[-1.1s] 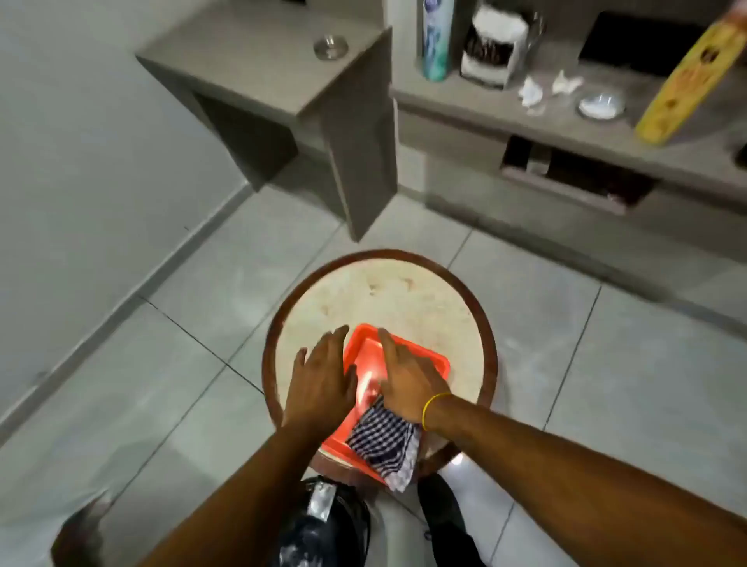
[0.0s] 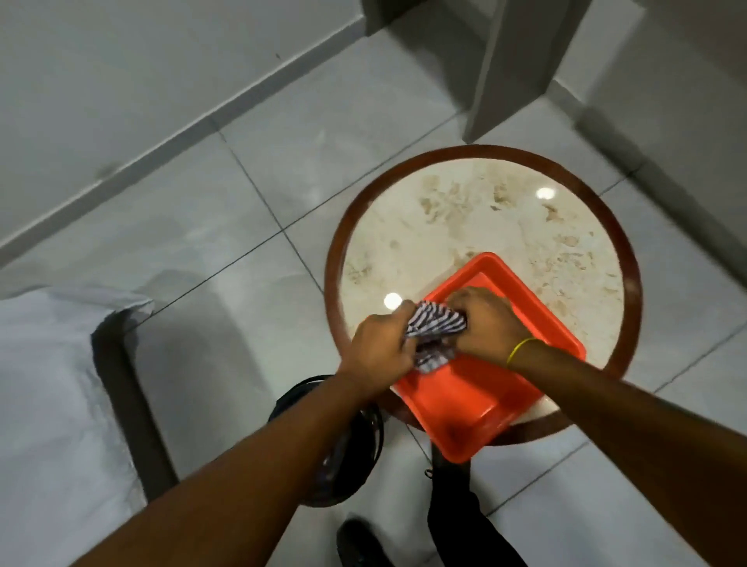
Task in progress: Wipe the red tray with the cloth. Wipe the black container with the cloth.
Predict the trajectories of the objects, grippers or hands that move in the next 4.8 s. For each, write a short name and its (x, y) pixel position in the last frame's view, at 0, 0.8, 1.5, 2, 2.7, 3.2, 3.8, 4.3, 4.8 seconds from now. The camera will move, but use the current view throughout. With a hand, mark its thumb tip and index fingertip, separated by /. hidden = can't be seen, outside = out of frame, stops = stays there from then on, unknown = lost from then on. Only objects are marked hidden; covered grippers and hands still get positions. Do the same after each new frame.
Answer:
navy and white checked cloth: (434, 332) (300, 427) (300, 431) (294, 461) (293, 450) (298, 463) (305, 480) (309, 468) (290, 439)
left hand: (409, 339)/(414, 319) (300, 478)/(302, 450) (256, 450)/(275, 448) (250, 443)/(263, 461) (255, 441)/(275, 449) (257, 441)/(270, 470) (256, 443)/(269, 468) stops
right hand: (442, 344)/(444, 330) (330, 452)/(310, 428) (273, 431)/(285, 400) (293, 499)/(271, 478) (281, 481)/(260, 456) unknown

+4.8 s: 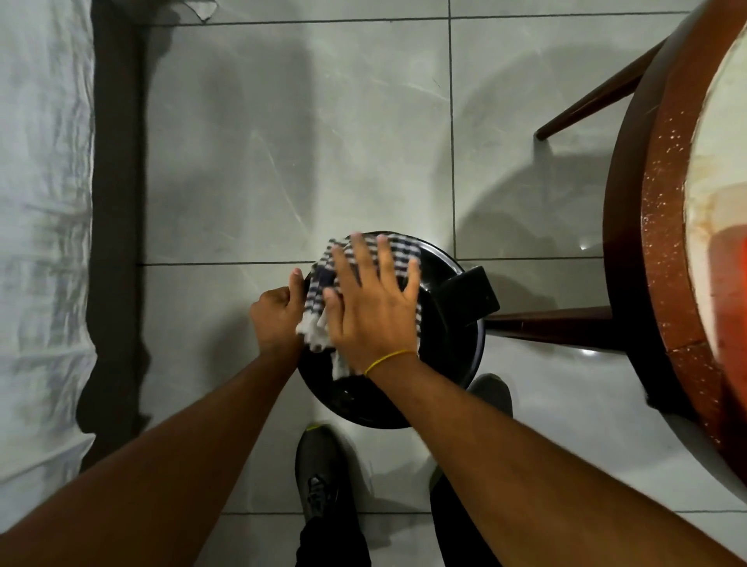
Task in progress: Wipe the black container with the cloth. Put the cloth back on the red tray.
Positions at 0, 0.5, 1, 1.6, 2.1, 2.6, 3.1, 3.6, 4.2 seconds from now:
navy and white checked cloth: (360, 298) (364, 316) (424, 370) (398, 348) (387, 286) (382, 336) (418, 296) (419, 306) (549, 233)
left hand: (296, 270)/(300, 315) (289, 274)/(296, 314) (298, 276)/(292, 315) (299, 274)/(298, 314) (296, 275)/(297, 312) (294, 276)/(297, 313) (286, 281)/(295, 320) (435, 283)/(445, 234) (517, 247)/(530, 209)
right hand: (333, 286)/(343, 244) (332, 326)/(323, 278) (407, 412)/(393, 358) (363, 350)/(365, 297) (357, 263)/(382, 234) (373, 362)/(332, 333) (410, 269)/(442, 254) (447, 288)/(474, 280) (557, 265)/(564, 221)

